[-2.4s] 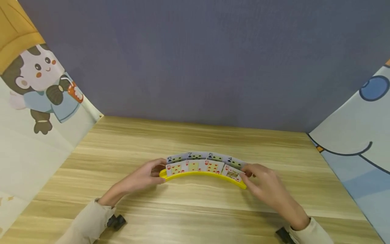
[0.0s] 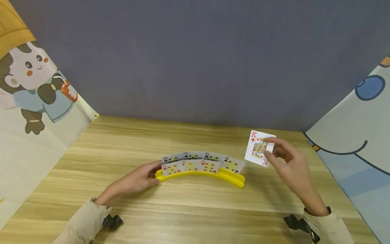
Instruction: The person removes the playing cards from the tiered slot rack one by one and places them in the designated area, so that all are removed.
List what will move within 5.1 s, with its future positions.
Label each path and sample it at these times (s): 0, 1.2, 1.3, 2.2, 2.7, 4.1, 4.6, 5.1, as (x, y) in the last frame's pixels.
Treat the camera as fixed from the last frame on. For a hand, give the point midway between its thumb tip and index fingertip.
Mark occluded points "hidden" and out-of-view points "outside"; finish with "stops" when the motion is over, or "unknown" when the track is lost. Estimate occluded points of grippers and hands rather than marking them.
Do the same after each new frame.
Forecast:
king of diamonds card: (260, 148) (239, 146) (240, 147) (238, 151) stops
right hand: (268, 148) (245, 144) (244, 146) (242, 153) (241, 154) (244, 146) (240, 145) (234, 149)

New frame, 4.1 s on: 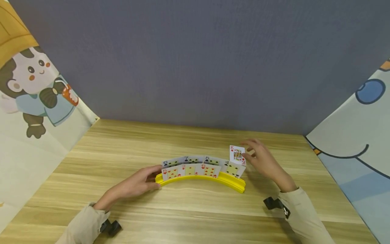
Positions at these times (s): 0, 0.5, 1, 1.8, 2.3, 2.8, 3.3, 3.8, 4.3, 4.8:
eight of hearts card: (210, 171) (210, 171) (210, 171) (210, 171) (209, 171) (209, 171) (213, 171) (219, 162) (234, 149) (247, 141)
right hand: (243, 150) (240, 149) (234, 152) (219, 169) (214, 177) (213, 179) (217, 176) (224, 165) (241, 150) (251, 143)

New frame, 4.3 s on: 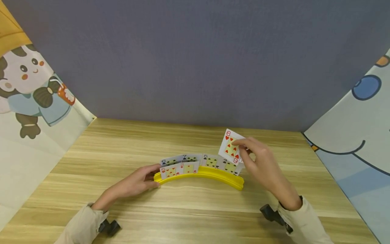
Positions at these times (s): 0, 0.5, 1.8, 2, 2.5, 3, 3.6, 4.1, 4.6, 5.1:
eight of hearts card: (232, 147) (246, 139) (254, 148) (254, 151) (254, 155) stops
right hand: (239, 147) (250, 140) (258, 148) (259, 151) (258, 154) (257, 155) (257, 155) (257, 152) (255, 148) (252, 144)

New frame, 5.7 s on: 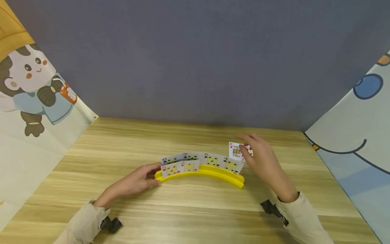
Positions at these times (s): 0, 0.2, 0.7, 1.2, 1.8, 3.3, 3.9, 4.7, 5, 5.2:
two of diamonds card: (190, 166) (190, 166) (190, 166) (190, 166) (190, 167) (199, 160) (213, 149) (249, 135) (259, 133) (264, 135)
right hand: (241, 142) (234, 144) (215, 152) (201, 164) (197, 169) (205, 162) (219, 152) (256, 137) (267, 134) (272, 135)

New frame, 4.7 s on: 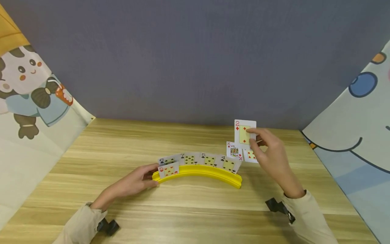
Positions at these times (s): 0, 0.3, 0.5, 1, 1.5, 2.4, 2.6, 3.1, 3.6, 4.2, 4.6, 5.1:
two of diamonds card: (246, 135) (256, 133) (261, 134) (269, 143) (270, 150) (269, 154) stops
right hand: (252, 136) (264, 133) (269, 134) (276, 142) (278, 149) (274, 156) (273, 156) (274, 156) (272, 153) (262, 145) (244, 146) (224, 145)

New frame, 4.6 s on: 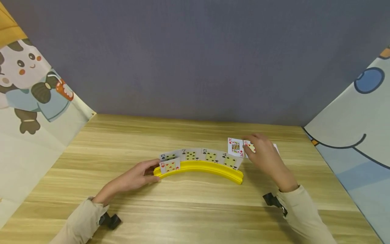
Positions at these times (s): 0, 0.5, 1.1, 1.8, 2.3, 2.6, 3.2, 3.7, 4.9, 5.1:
five of hearts card: (170, 165) (170, 165) (170, 165) (169, 168) (170, 169) (170, 171) (170, 170) (170, 168) (216, 135) (225, 132)
right hand: (246, 143) (226, 142) (191, 151) (177, 165) (175, 171) (175, 171) (175, 171) (176, 168) (223, 134) (233, 130)

